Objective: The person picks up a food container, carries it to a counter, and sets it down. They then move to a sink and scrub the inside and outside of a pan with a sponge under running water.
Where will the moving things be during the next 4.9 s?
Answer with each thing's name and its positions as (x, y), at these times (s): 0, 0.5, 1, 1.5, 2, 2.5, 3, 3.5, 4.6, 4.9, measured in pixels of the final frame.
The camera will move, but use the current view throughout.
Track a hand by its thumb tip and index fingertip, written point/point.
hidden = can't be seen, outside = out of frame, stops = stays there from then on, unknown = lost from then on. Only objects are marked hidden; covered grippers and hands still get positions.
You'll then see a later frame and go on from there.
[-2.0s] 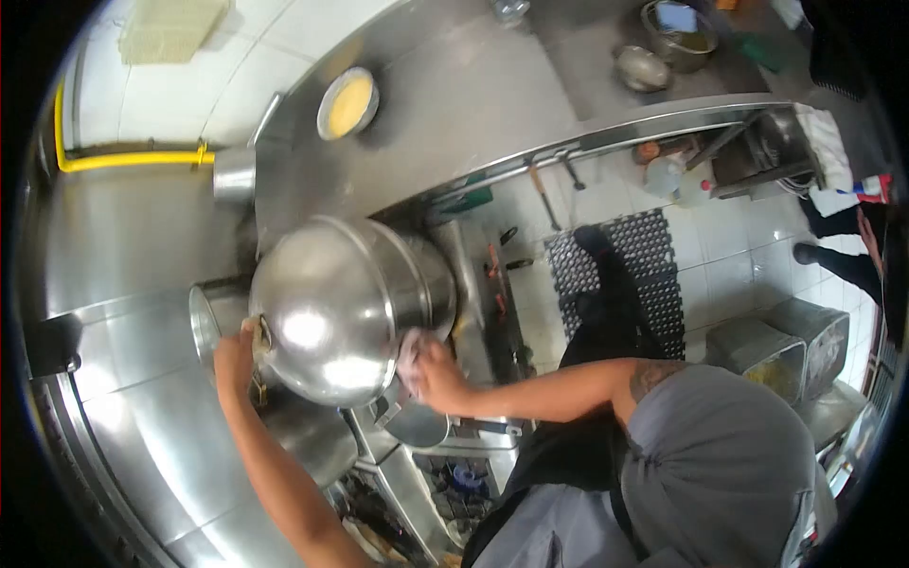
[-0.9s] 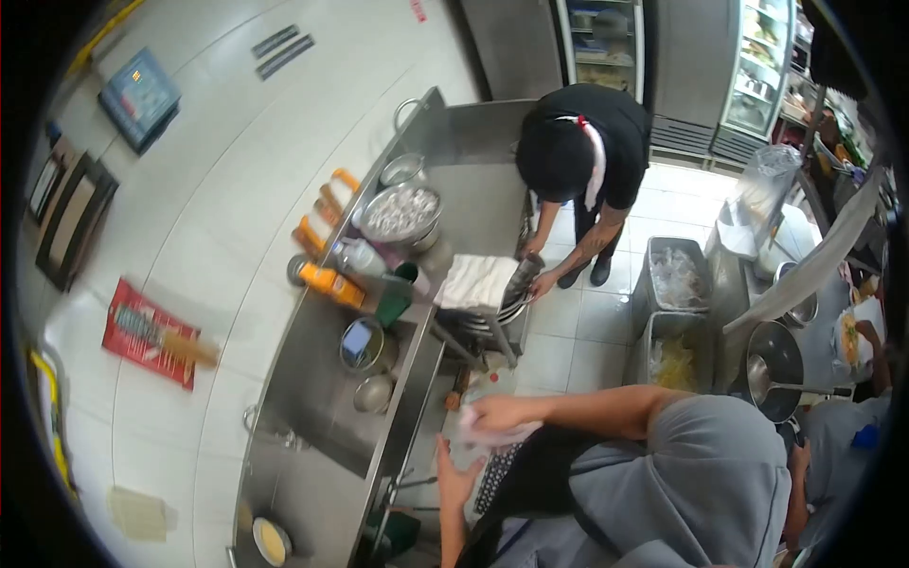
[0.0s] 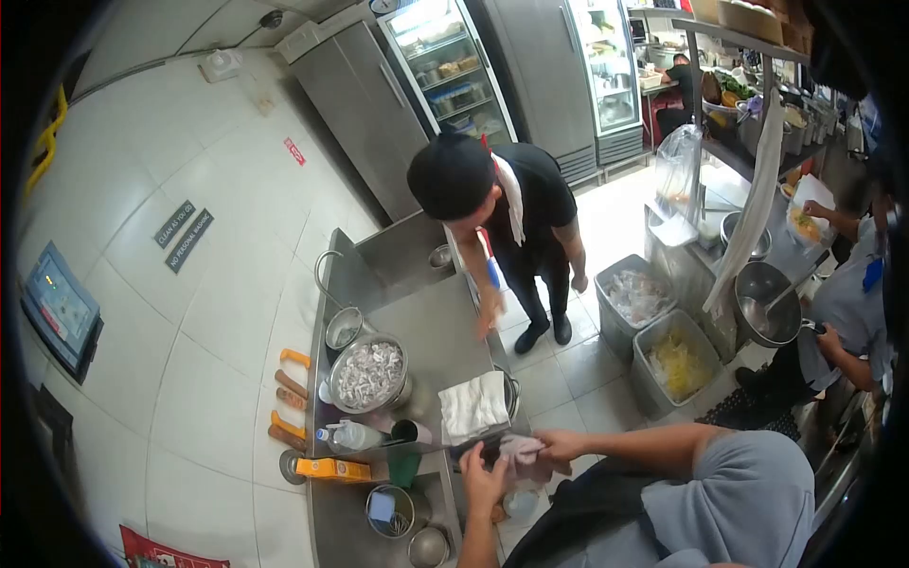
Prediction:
pale pink cloth: (523, 450) (545, 416) (614, 387) (761, 285) (758, 280) hidden hidden hidden hidden hidden
left hand: (507, 460)/(480, 444) (535, 422)/(531, 406) (547, 401)/(538, 385) (564, 366)/(552, 356) (574, 316)/(562, 314) (544, 236)/(540, 237) (533, 210)/(525, 213) (535, 191)/(533, 197) (652, 152)/(654, 158) (746, 159)/(750, 170)
right hand: (535, 459)/(531, 448) (583, 420)/(580, 389) (620, 381)/(606, 367) (766, 276)/(771, 271) (734, 258)/(746, 258) (701, 320)/(706, 324) (612, 275)/(613, 283) (600, 169)/(607, 174) (707, 142)/(707, 150) (776, 200)/(775, 210)

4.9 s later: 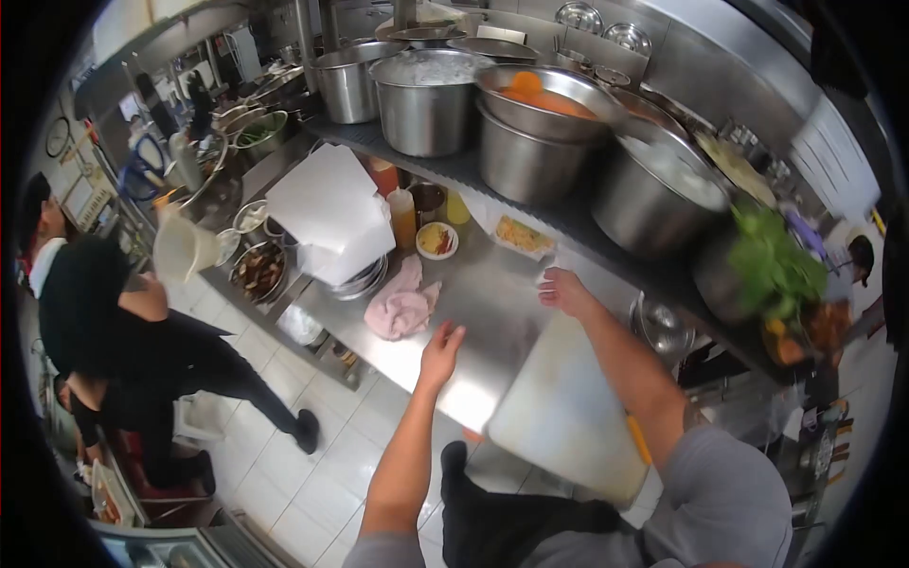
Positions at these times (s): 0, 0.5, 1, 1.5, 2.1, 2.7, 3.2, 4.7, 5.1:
white takeout box of noodles: (518, 233) (522, 239) (506, 247) (500, 259) (497, 307) (348, 483) (203, 483) (97, 297) (87, 289)
left hand: (461, 330)/(450, 323) (507, 221)/(500, 229) (489, 239)/(493, 249) (486, 260)/(487, 265) (480, 333)/(478, 327) (349, 517)/(357, 505) (212, 516)/(231, 508) (97, 313)/(107, 317) (88, 303)/(97, 304)
right hand: (548, 268)/(541, 274) (568, 235)/(558, 234) (552, 237)/(537, 237) (546, 252)/(536, 254) (576, 296)/(544, 288) (446, 449)/(403, 450) (228, 443)/(220, 450) (107, 261)/(104, 276) (93, 255)/(92, 271)

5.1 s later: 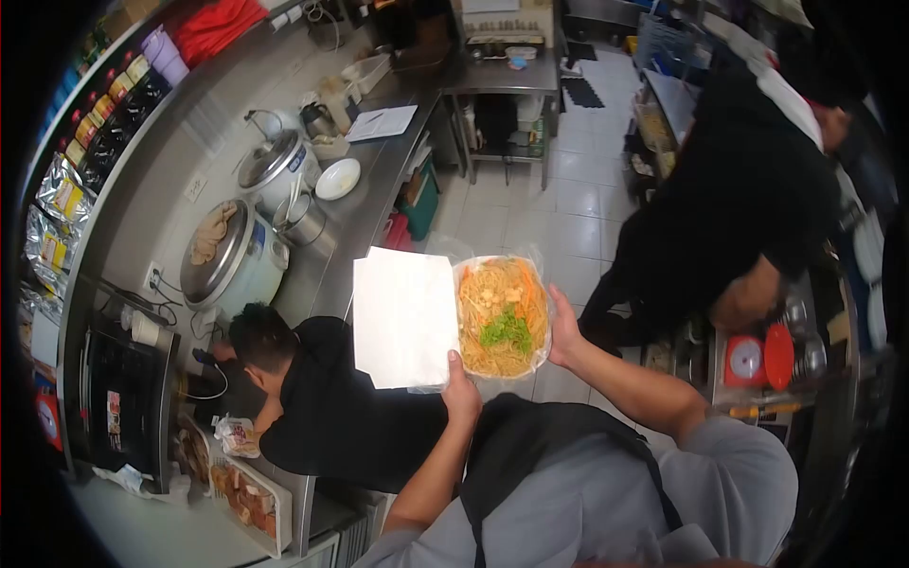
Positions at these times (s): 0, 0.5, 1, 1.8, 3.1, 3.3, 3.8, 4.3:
white takeout box of noodles: (466, 318) (468, 167) (491, 93) (421, 63) (414, 71) stops
left hand: (450, 355)/(468, 359) (462, 207)/(456, 205) (482, 110)/(493, 124) (413, 71)/(419, 77) (437, 100)/(433, 110) (454, 124)/(451, 134) (470, 150)/(466, 163) (465, 150)/(458, 164)
right hand: (552, 288)/(512, 298) (534, 146)/(505, 155) (536, 89)/(520, 92) (446, 53)/(436, 58) (432, 66)/(436, 72) (432, 63)/(435, 67) (438, 65)/(442, 66) (430, 67)/(434, 71)

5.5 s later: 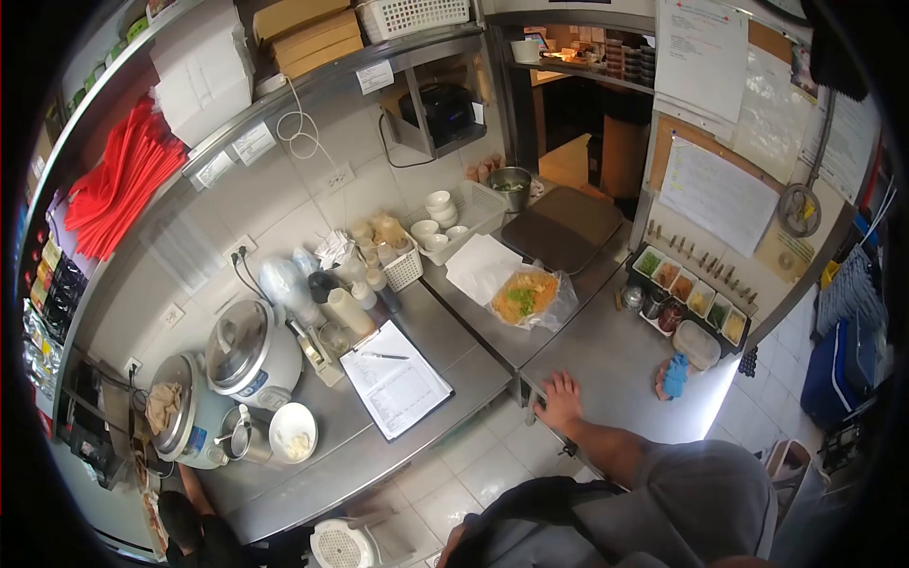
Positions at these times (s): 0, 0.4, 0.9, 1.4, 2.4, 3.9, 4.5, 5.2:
left hand: (478, 527)/(467, 523) (445, 536)/(441, 542) (478, 512)/(477, 519) (450, 538)/(449, 543) outside outside outside unknown
right hand: (535, 404)/(546, 380) (537, 406)/(546, 382) (535, 408)/(545, 385) (529, 472)/(532, 468) (458, 520)/(458, 519) outside outside unknown

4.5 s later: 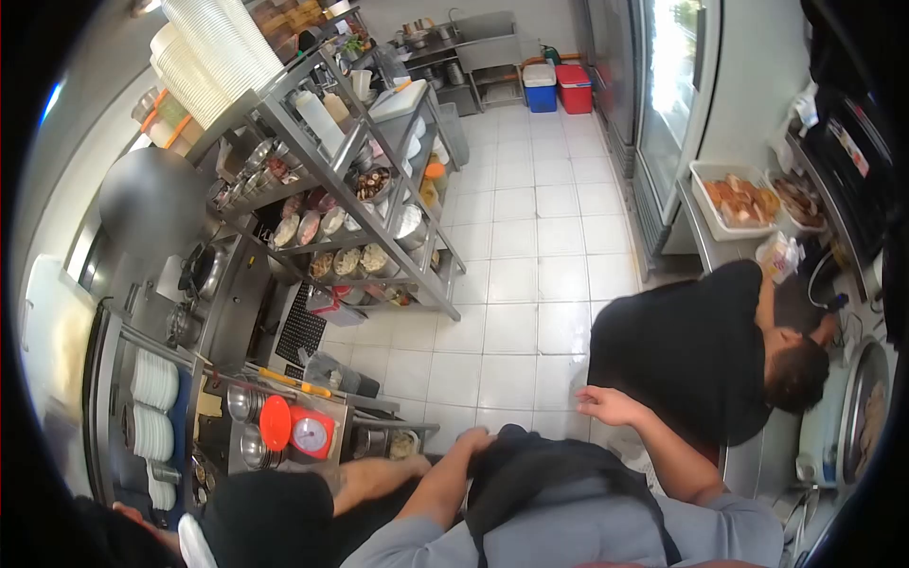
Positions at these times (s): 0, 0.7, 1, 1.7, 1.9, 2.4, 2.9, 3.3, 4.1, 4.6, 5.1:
left hand: (496, 439)/(486, 440) (440, 322)/(432, 328) (472, 259)/(468, 264) (464, 229)/(462, 238) (451, 194)/(449, 201) (405, 119)/(400, 119) (406, 119)/(402, 119) (461, 116)/(462, 122) (466, 92)/(467, 98) (494, 86)/(497, 89) (492, 66)/(493, 69)
right hand: (580, 408)/(579, 396) (520, 257)/(526, 253) (525, 226)/(531, 233) (484, 101)/(485, 103) (561, 148)/(565, 153) (569, 134)/(569, 136) (491, 87)/(493, 88) (471, 78)/(473, 82) (476, 60)/(478, 63) (467, 62)/(469, 65) (472, 68)/(474, 71)

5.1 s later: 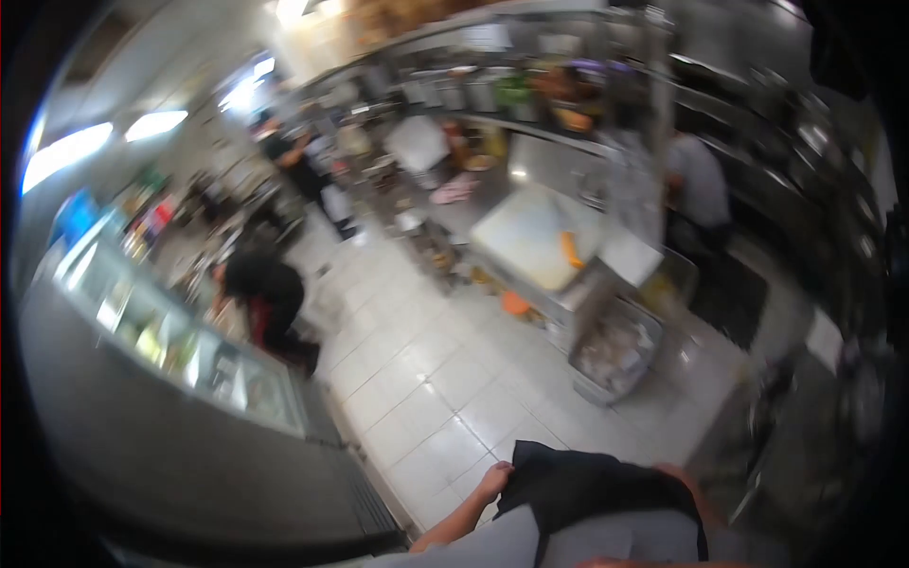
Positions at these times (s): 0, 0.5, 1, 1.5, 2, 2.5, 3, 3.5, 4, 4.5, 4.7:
left hand: (512, 466)/(516, 468) (502, 474)/(504, 470) (503, 466)/(502, 464) (509, 461)/(507, 459) (544, 460)/(540, 460) (645, 407)/(635, 415) (668, 358)/(657, 367) (673, 311)/(663, 310) (744, 259)/(734, 262) (753, 229)/(743, 235) (781, 214)/(773, 217)
right hand: (643, 481)/(643, 482) (650, 475)/(650, 475) (632, 493)/(628, 497) (634, 469)/(630, 470) (658, 508)/(659, 510) (738, 428)/(737, 429) (746, 356)/(743, 358) (787, 306)/(784, 310) (811, 257)/(810, 262) (822, 223)/(820, 229) (835, 216)/(833, 222)

